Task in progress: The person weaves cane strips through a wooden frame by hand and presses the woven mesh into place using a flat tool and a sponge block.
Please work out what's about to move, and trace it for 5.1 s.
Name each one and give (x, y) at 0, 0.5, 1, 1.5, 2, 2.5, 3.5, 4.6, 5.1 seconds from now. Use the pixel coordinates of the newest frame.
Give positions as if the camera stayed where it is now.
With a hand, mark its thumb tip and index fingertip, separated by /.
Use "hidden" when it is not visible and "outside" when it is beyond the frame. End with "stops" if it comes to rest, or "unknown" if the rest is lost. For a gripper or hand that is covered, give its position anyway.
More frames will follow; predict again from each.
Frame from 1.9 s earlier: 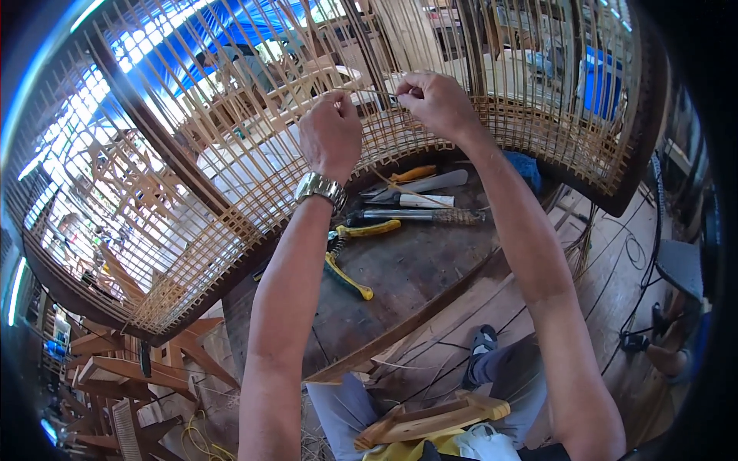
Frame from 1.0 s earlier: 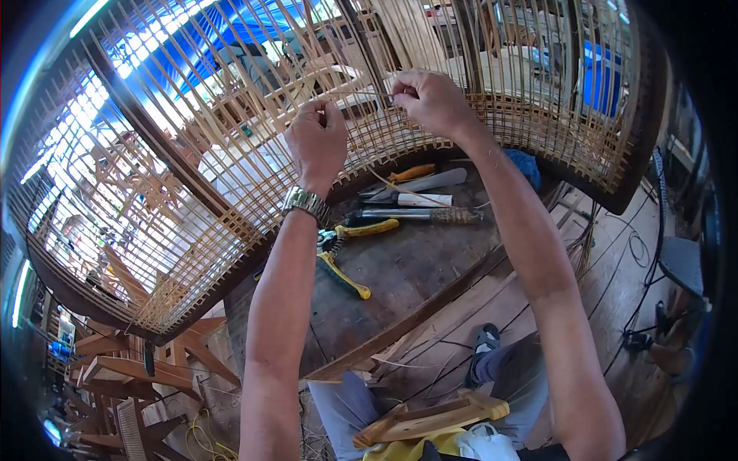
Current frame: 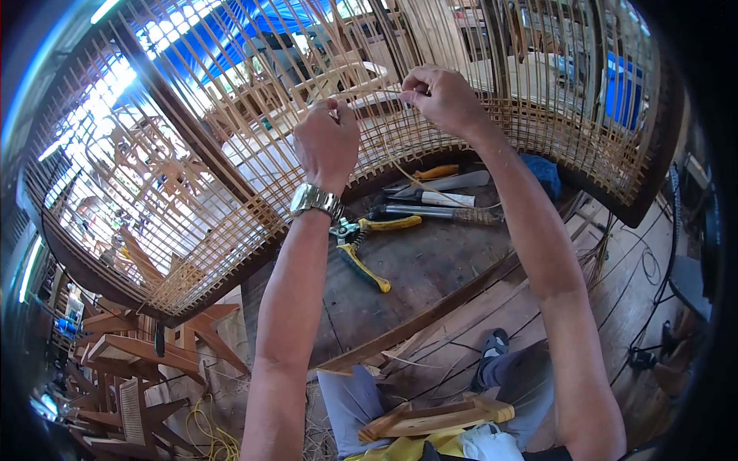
thin cane strip: (375, 91) (373, 91) (371, 92) (364, 93) (365, 92) (364, 94) (357, 96) (348, 93) (340, 96)
left hand: (341, 104)/(331, 108) (344, 107)/(339, 110) (331, 112)/(331, 118) (317, 106)/(318, 114) (321, 109)/(320, 115) (319, 111)/(319, 118) (306, 109)/(306, 117) (291, 113)/(297, 126) (286, 114)/(290, 123)

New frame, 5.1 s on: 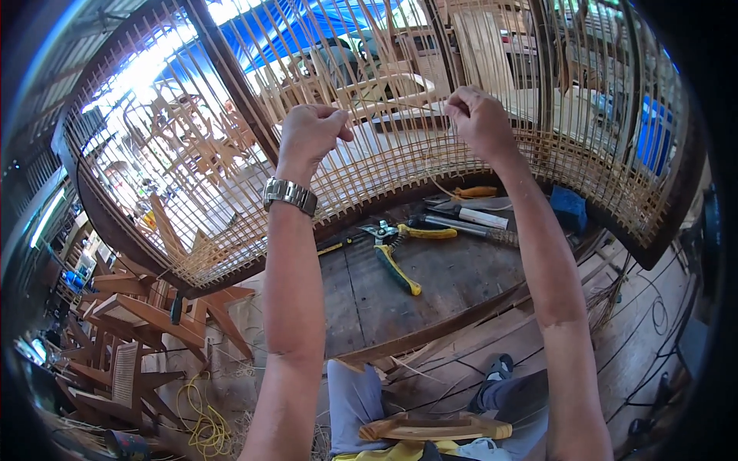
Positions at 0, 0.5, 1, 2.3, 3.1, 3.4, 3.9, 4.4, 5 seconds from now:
thin cane strip: (399, 105) (404, 106) (406, 113) (379, 155) (369, 152) (377, 158) (382, 155) (367, 160) (380, 150)
blue sponge block: (568, 206) (568, 206) (568, 206) (568, 206) (572, 208) (515, 150) (511, 136) (541, 199) (546, 201)
flat gray blade tool: (484, 203) (484, 203) (484, 203) (484, 203) (484, 203) (484, 203) (484, 203) (484, 203) (491, 188)
left hand: (346, 113)/(347, 122) (345, 102)/(343, 95) (348, 128)/(342, 125) (296, 205)/(290, 215) (287, 212)/(269, 192) (310, 188)/(304, 197) (307, 191)/(299, 201) (307, 192)/(298, 201) (299, 193)/(293, 207)
right hand: (446, 108)/(450, 107) (454, 117)/(454, 115) (448, 116)/(474, 128) (460, 133)/(460, 131) (572, 225)/(577, 193) (516, 168)/(523, 139) (524, 147)/(524, 136) (542, 189)/(546, 168) (505, 183)/(505, 174)

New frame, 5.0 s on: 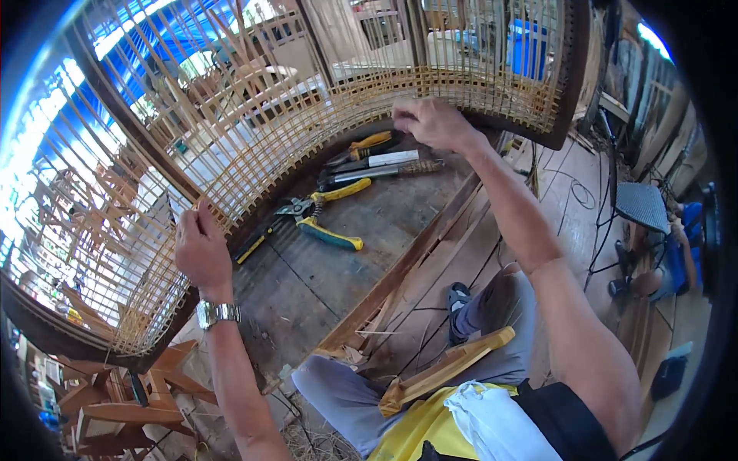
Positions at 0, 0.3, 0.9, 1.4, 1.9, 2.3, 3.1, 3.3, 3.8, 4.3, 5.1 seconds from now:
thin cane strip: (271, 129) (262, 133) (253, 137) (248, 139) (255, 132) (266, 133) (270, 132) (265, 134) (247, 140) stops
flat gray blade tool: (386, 130) (353, 87) (327, 100) (311, 77) (315, 82) (354, 93) (395, 101) (392, 104) (347, 117) (325, 131) (328, 123)
left hand: (203, 204)/(201, 223) (197, 204)/(196, 225) (191, 201)/(191, 226) stops
right hand: (397, 123)/(394, 116) (373, 79)/(367, 70) (362, 93)/(355, 78) (351, 92)/(341, 81) (350, 108)/(345, 93) (374, 109)/(371, 97) (408, 121)/(405, 112) (411, 126)/(409, 115) (375, 132)/(372, 122) (359, 145)/(355, 135) (364, 136)/(360, 129)

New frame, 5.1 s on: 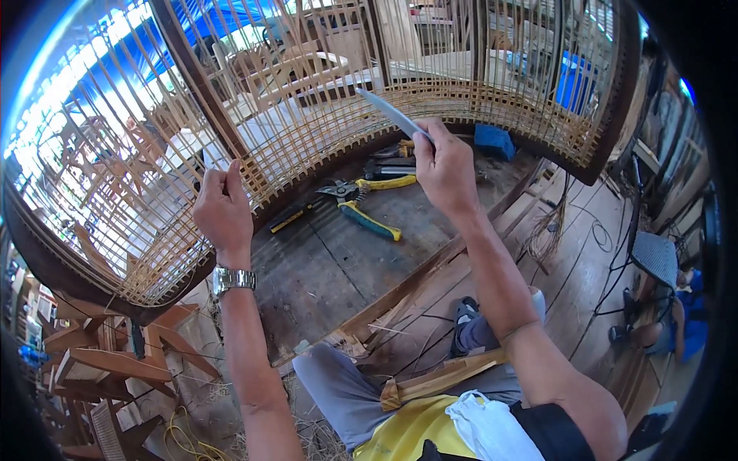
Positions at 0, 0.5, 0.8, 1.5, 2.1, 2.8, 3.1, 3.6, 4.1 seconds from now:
thin cane strip: (302, 115) (325, 110) (329, 108) (329, 109) (329, 110) (301, 120) (218, 250) (326, 339) (384, 222)
flat gray blade tool: (393, 114) (423, 99) (459, 94) (494, 111) (551, 111) (389, 161) (395, 150) stops
left hand: (235, 165)/(228, 187) (230, 167)/(223, 187) (230, 166)/(224, 189) (231, 167)/(223, 187) (232, 168)/(225, 188) (170, 201)/(167, 212) (142, 327)/(142, 329) (287, 365)/(278, 369) (340, 256)/(330, 260)
right hand: (420, 135)/(417, 127) (440, 117)/(440, 112) (467, 116)/(469, 112) (505, 129)/(506, 126) (564, 125)/(563, 119) (413, 151)/(413, 146) (279, 216)/(281, 168) (395, 332)/(383, 325) (446, 255)/(445, 247)

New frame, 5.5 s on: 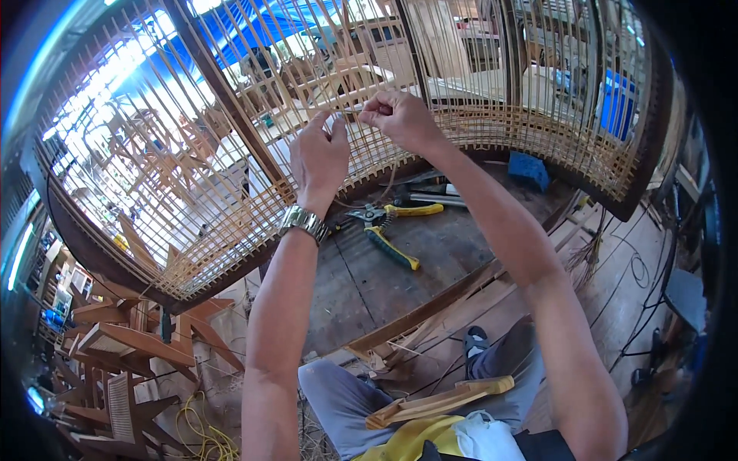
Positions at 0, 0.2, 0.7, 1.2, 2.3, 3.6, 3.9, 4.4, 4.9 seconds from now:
thin cane strip: (349, 112) (357, 111) (353, 112) (344, 111) (336, 117) (325, 121) (323, 121) (323, 122) (332, 118)
left hand: (339, 123)/(325, 116) (337, 117)/(325, 116) (330, 121)/(325, 122) (322, 119)/(318, 121) (308, 130)/(306, 135) (303, 137)/(302, 139) (294, 136)/(287, 140) (301, 137)/(294, 143) (296, 137)/(285, 142)
right hand: (360, 117)/(364, 113) (375, 120)/(379, 119) (370, 120)/(374, 117) (370, 112)/(373, 110) (362, 117)/(362, 109) (349, 123)/(350, 116) (358, 118)/(361, 116) (349, 120)/(353, 115) (367, 116)/(369, 114)

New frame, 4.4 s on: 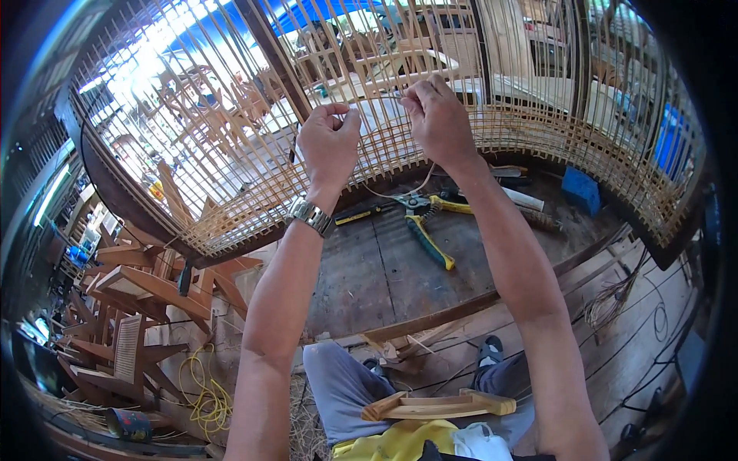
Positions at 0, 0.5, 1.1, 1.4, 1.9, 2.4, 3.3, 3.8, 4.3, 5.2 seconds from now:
thin cane strip: (378, 98) (389, 96) (389, 95) (381, 95) (370, 99) (368, 98) (358, 100) (359, 101) (357, 102) (327, 140)
left hand: (353, 110)/(345, 116) (348, 110)/(337, 114) (348, 107)/(335, 110) (349, 109)/(341, 115) (337, 118)/(329, 117) (334, 116)/(332, 120) (324, 122)/(325, 122) (316, 119)/(312, 122) (313, 122)/(308, 116) (230, 188)/(211, 176)
right hand: (407, 101)/(411, 96) (426, 100)/(428, 99) (417, 97)/(419, 89) (413, 97)/(416, 92) (405, 103)/(406, 96) (407, 100)/(412, 99) (396, 100)/(399, 96) (405, 99)/(410, 102) (402, 98)/(409, 97) (376, 121)/(416, 109)

